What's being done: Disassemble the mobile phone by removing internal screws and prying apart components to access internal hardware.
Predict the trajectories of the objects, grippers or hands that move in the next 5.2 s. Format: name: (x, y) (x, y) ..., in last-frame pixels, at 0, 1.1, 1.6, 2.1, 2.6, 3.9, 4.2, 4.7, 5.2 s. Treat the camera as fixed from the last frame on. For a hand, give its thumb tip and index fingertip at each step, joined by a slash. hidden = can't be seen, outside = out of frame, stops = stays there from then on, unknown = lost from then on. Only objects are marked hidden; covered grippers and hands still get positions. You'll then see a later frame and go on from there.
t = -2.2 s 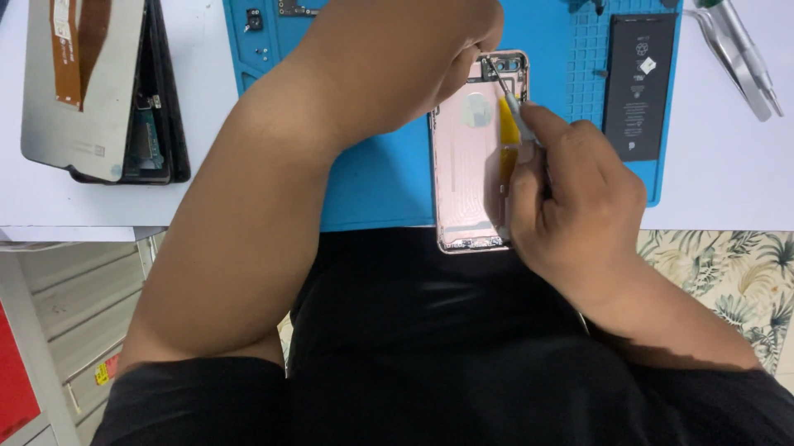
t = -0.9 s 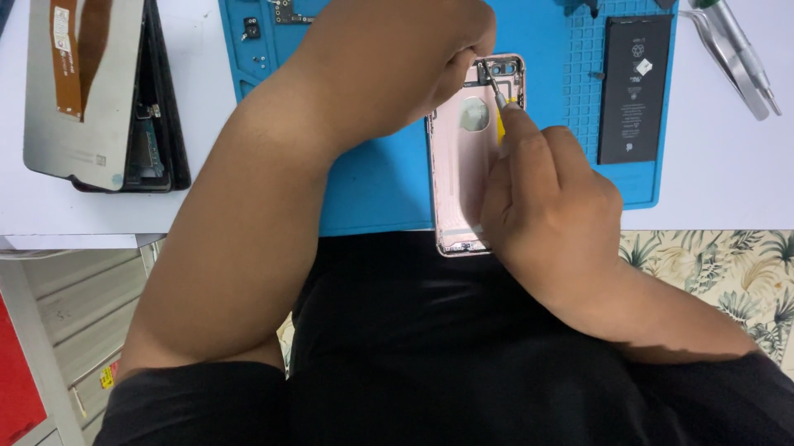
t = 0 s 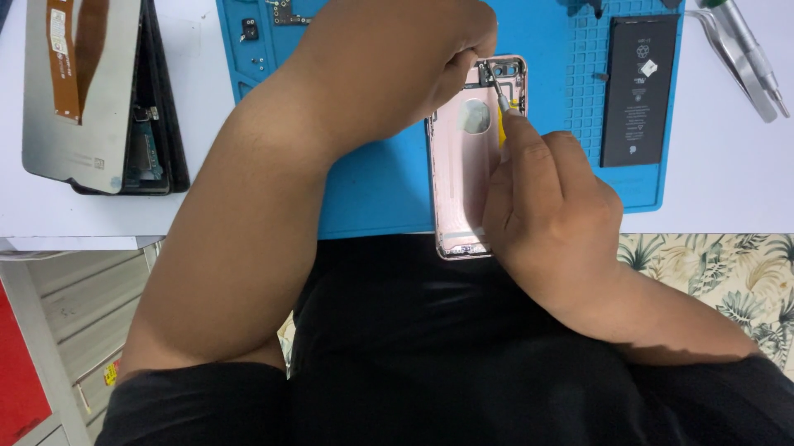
red-capped precision screwdriver: (505, 107) (505, 116) (503, 116) (502, 116) (500, 105) (494, 93) (498, 109) stops
left hand: (449, 45)/(439, 79) (449, 48)/(445, 71) (451, 51)/(450, 70) (446, 47)/(427, 80) (439, 46)/(423, 85) (442, 43)/(420, 83) (438, 43)/(424, 83) stops
right hand: (518, 152)/(512, 118) (484, 139)/(490, 116) (491, 140)/(494, 114) (496, 138)/(486, 112) (504, 135)/(492, 109) (493, 126)/(497, 104) (488, 126)/(484, 122) (479, 127)/(486, 109) (477, 127)/(481, 110)

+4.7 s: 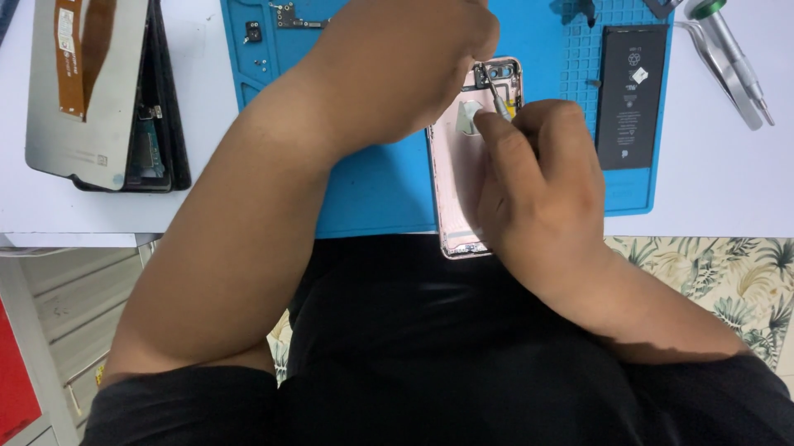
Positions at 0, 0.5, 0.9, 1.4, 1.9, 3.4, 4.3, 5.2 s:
pink phone rear housing: (479, 159) (476, 158) (477, 157) (480, 164) (480, 166) (555, 95) (539, 33) (561, 40)
red-capped precision screwdriver: (504, 111) (501, 109) (503, 100) (554, 142) (552, 143) (772, 82) (742, 124) (568, 135)
left hand: (435, 46)/(424, 84) (438, 45)/(426, 83) (446, 47)/(419, 79) (485, 90)/(456, 68) (469, 82)/(451, 75) (528, 124)/(505, 75) (490, 77)/outside (480, 106)/(531, 31)
right hand: (482, 127)/(490, 109) (480, 127)/(485, 110) (491, 122)/(504, 114) (557, 143)/(554, 129) (557, 142)/(553, 129) (789, 107)/(751, 108) (793, 163)/(760, 160) (551, 147)/(657, 71)

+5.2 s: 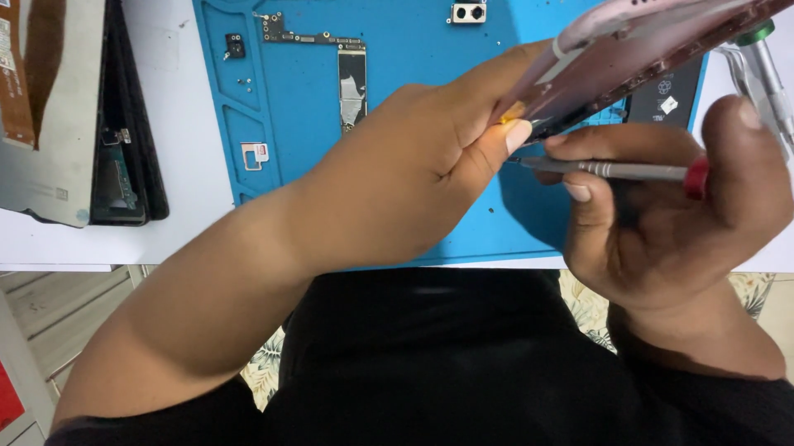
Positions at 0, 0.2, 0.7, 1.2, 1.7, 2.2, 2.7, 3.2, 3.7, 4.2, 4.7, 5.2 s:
pink phone rear housing: (620, 62) (619, 62) (620, 66) (600, 54) (581, 53) (569, 52) (555, 63) (553, 65) (555, 66) (569, 65) (593, 66) (608, 69)
red-capped precision screwdriver: (614, 170) (604, 169) (587, 173) (567, 153) (556, 148) (558, 146) (527, 153) (603, 138) (598, 137) (565, 142) (612, 130) (607, 142)
left hand: (515, 131)/(582, 46) (520, 132)/(588, 46) (517, 128)/(586, 54) (509, 124)/(575, 57) (505, 118)/(563, 67) (503, 114)/(552, 68) (509, 108)/(559, 65) (508, 102)/(542, 38) (510, 106)/(547, 39) (513, 113)/(558, 68) (514, 125)/(573, 58) (522, 136)/(598, 46)
right hand: (586, 174)/(742, 117) (582, 175)/(717, 116) (547, 182)/(648, 131) (535, 155)/(596, 105) (539, 166)/(573, 99) (536, 152)/(582, 88) (525, 159)/(553, 122) (592, 134)/(712, 34) (587, 126)/(722, 28) (545, 149)/(624, 60) (592, 137)/(713, 26) (592, 142)/(700, 60)

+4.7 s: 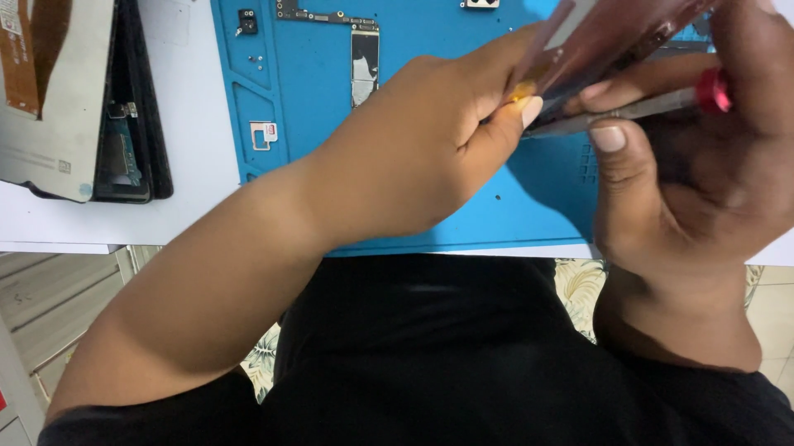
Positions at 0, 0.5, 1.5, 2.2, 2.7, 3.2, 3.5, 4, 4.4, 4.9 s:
pink phone rear housing: (605, 47) (621, 51) (624, 49) (617, 52) (567, 54) (565, 52) (510, 37) (430, 9) (438, 8) outside
red-capped precision screwdriver: (623, 111) (617, 123) (609, 135) (624, 157) (634, 121) (632, 117) (676, 101) (660, 102) (709, 54) (562, 111)
small metal bracket: hidden hidden hidden hidden hidden hidden hidden (464, 5) (466, 16) (464, 55)
left hand: (525, 107)/(585, 41) (533, 118)/(610, 29) (532, 113)/(601, 30) (527, 115)/(598, 32) (523, 93)/(554, 48) (527, 90)/(553, 41) (503, 18)/(460, 85) outside outside outside
right hand: (601, 120)/(727, 4) (601, 126)/(714, 38) (598, 140)/(703, 63) (607, 157)/(708, 88) (627, 128)/(751, 35) (629, 115)/(742, 31) (671, 95)/(730, 43) (585, 112)/(593, 103) (631, 68)/(644, 78) (544, 120)/(548, 99)

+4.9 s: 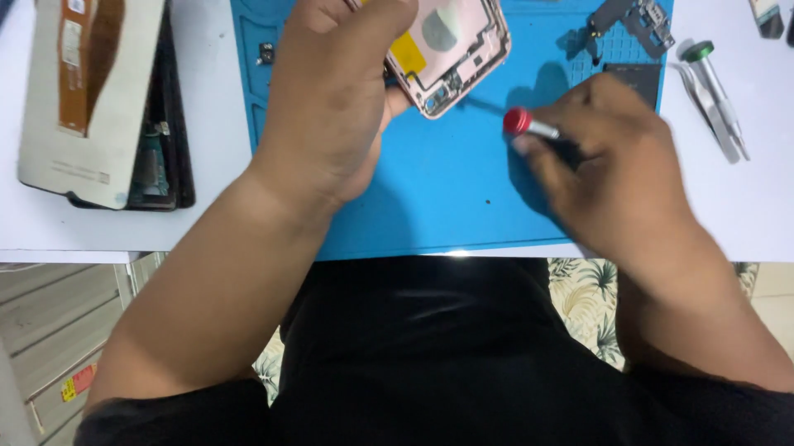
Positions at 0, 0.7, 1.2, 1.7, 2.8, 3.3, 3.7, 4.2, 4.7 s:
pink phone rear housing: (437, 35) (418, 1) outside outside outside outside outside (456, 6) (475, 27)
red-capped precision screwdriver: (541, 129) (507, 133) (526, 62) (513, 116) (470, 131) (490, 122) (484, 121) (650, 97) (567, 151)
small metal bracket: (453, 82) (455, 87) (440, 59) (438, 53) (441, 55) (436, 50) (429, 48) (495, 101) (501, 119)
left hand: (418, 4)/outside (416, 6)/outside outside outside outside outside outside (452, 13)/outside (478, 35)/outside
right hand: (527, 137)/(528, 118) (529, 135)/(528, 125) (551, 59)/(543, 46) (522, 119)/(520, 58) (471, 139)/(453, 75) (492, 130)/(483, 63) (486, 130)/(478, 64) (583, 90)/(573, 59) (522, 134)/(515, 98)

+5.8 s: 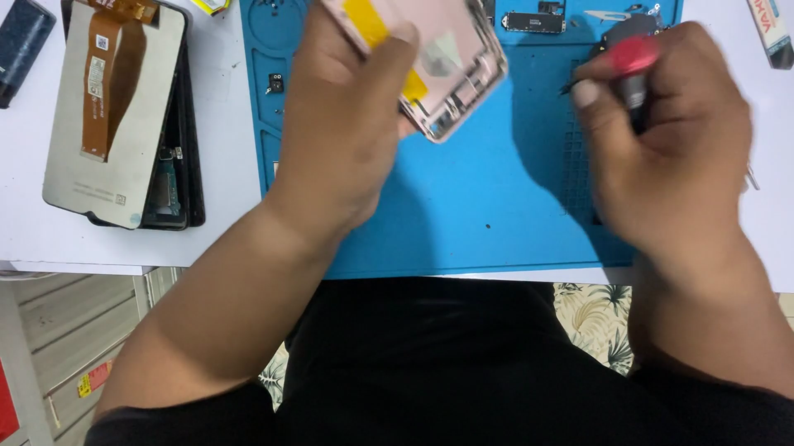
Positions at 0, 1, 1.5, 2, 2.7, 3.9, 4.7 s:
pink phone rear housing: (416, 40) (421, 37) (466, 53) (531, 80) (523, 111) (519, 130) (525, 130)
red-capped precision screwdriver: (634, 84) (635, 98) (705, 70) (777, 58) (754, 53) (746, 56) (760, 111)
left hand: (411, 34)/(399, 4) (408, 31)/outside (455, 59)/(476, 32) (460, 64)/(470, 57) (471, 81)/(506, 64) (473, 131)/(503, 108) (474, 131)/(505, 110)
right hand: (581, 85)/(595, 84) (579, 71)/(577, 53) (616, 80)/(601, 66) (711, 45)/(684, 38) (678, 52)/(656, 44) (691, 73)/(648, 66) outside/(769, 75)

